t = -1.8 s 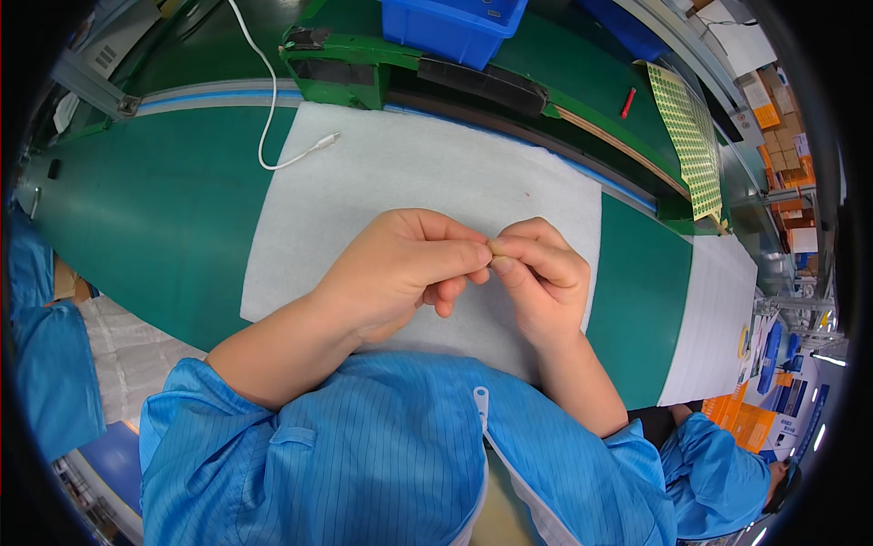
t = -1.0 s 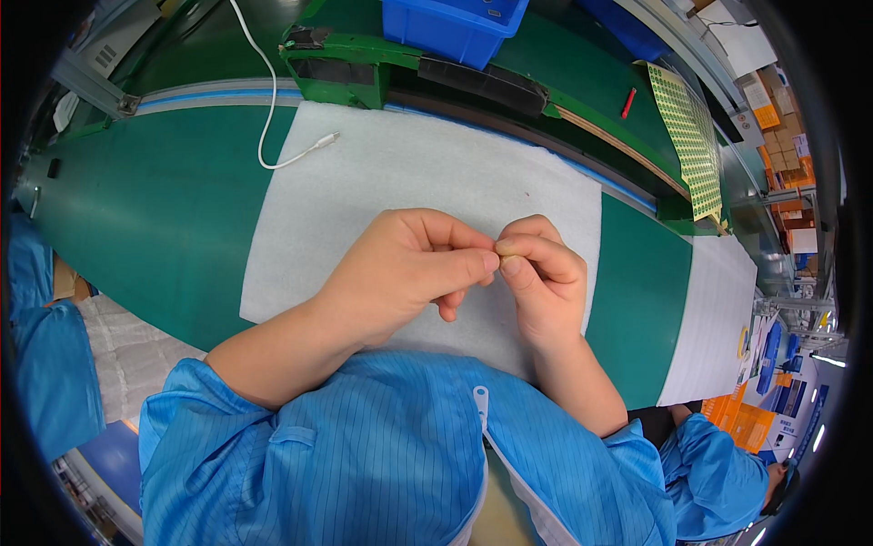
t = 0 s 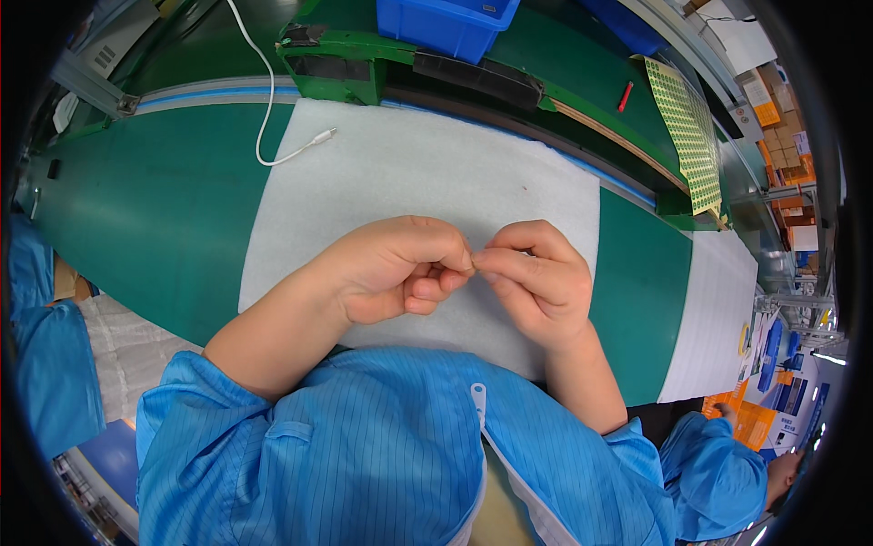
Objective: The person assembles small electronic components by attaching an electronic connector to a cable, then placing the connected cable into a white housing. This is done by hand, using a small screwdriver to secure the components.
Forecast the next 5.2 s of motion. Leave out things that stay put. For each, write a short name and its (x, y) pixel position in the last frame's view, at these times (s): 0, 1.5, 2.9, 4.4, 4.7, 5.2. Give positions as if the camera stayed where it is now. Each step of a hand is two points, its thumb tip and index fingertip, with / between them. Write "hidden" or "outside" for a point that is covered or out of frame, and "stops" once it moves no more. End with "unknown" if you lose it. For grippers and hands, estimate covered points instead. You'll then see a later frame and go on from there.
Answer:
small red screwdriver: (625, 97) (625, 97) (625, 97) hidden (600, 106) (355, 267)
white device with black screen: hidden hidden hidden (298, 195) (298, 195) (309, 231)
left hand: (467, 255)/(456, 270) (457, 256)/(461, 258) (480, 251)/(491, 254) (341, 321)/(330, 320) (289, 319)/(271, 326) (277, 296)/(277, 282)
right hand: (488, 274)/(479, 259) (474, 268)/(464, 253) (521, 250)/(498, 246) (640, 89)/(648, 109) (606, 122)/(595, 132) (376, 233)/(359, 203)

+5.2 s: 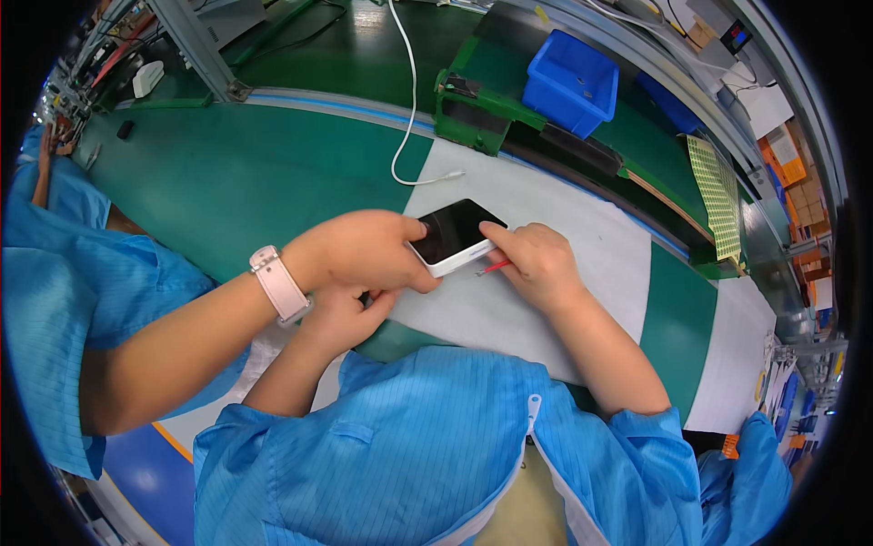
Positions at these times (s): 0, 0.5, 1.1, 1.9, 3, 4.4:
small red screwdriver: (496, 266) (572, 294) (561, 253) (560, 244) (553, 250) (564, 244)
white device with black screen: (456, 236) (519, 261) (483, 203) (493, 204) stops
left hand: (410, 287)/(408, 276) (484, 210)/(526, 256) (430, 194)/(482, 209) (450, 202)/(489, 206) (476, 224)/(483, 200) (483, 227)/(484, 201)
right hand: (495, 250)/(491, 223) (560, 275)/(563, 245) (553, 274)/(561, 266) (546, 271)/(561, 263) (541, 274)/(551, 272) (540, 256)/(535, 259)

